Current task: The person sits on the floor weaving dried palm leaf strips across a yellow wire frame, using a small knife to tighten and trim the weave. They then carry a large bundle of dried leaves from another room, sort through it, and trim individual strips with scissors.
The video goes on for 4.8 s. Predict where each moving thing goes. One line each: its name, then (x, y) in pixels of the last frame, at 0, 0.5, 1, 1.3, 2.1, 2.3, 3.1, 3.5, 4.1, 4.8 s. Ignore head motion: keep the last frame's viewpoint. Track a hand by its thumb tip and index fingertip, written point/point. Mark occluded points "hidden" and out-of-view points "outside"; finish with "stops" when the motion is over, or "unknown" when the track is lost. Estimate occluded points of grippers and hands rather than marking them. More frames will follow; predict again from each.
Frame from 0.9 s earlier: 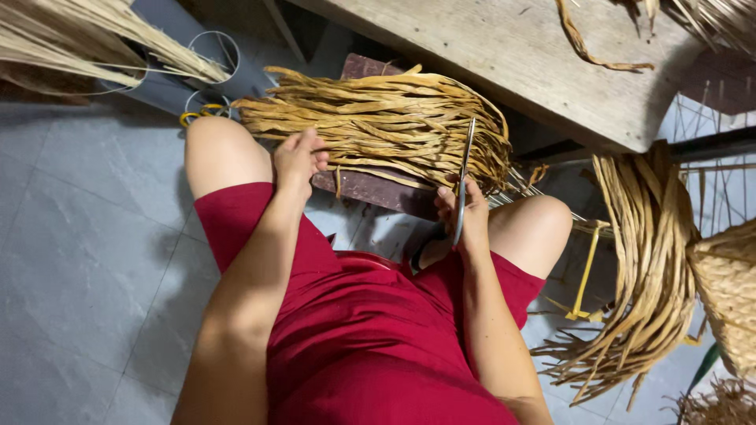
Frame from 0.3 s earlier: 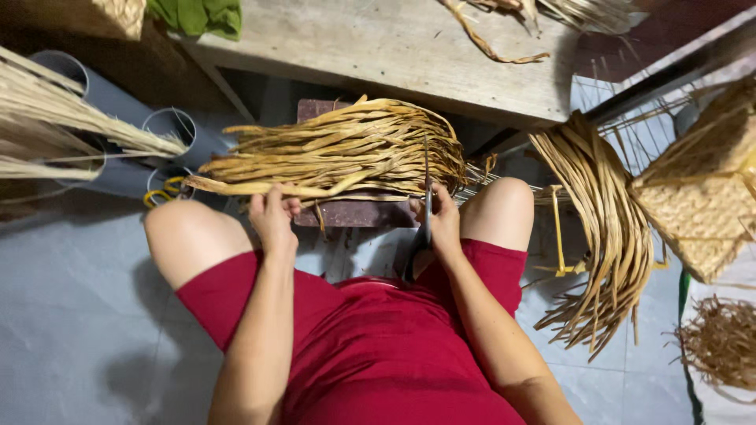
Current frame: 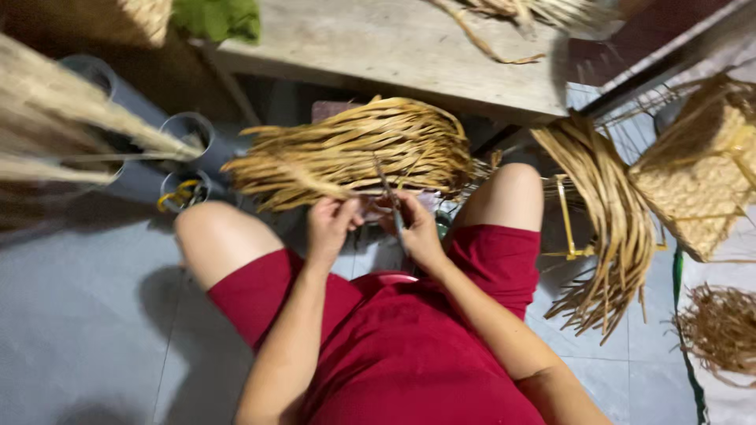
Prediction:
large metal scissors: (391, 201) (399, 217) (430, 267) (423, 270) (367, 279) (381, 234) (342, 326) (386, 297) (407, 262) (508, 197)
single dried palm leaf strip: (337, 191) (351, 218) (375, 248) (380, 236) (385, 274) (268, 289) (361, 261) (337, 249) (344, 262) (376, 249)
left hand: (355, 200)/(356, 200) (311, 199)/(324, 191) (354, 246)/(350, 243) (362, 252)/(360, 245) (310, 290)/(316, 282) (63, 350)/(74, 350) (327, 259)/(343, 249) (343, 242)/(347, 242) (346, 267)/(349, 260) (296, 294)/(303, 280)
right hand: (381, 222)/(386, 199) (387, 239)/(387, 221) (407, 289)/(408, 232) (409, 307)/(404, 246) (375, 292)/(369, 264) (397, 251)/(390, 221) (353, 311)/(342, 297) (393, 297)/(384, 273) (400, 289)/(396, 268) (479, 189)/(493, 170)

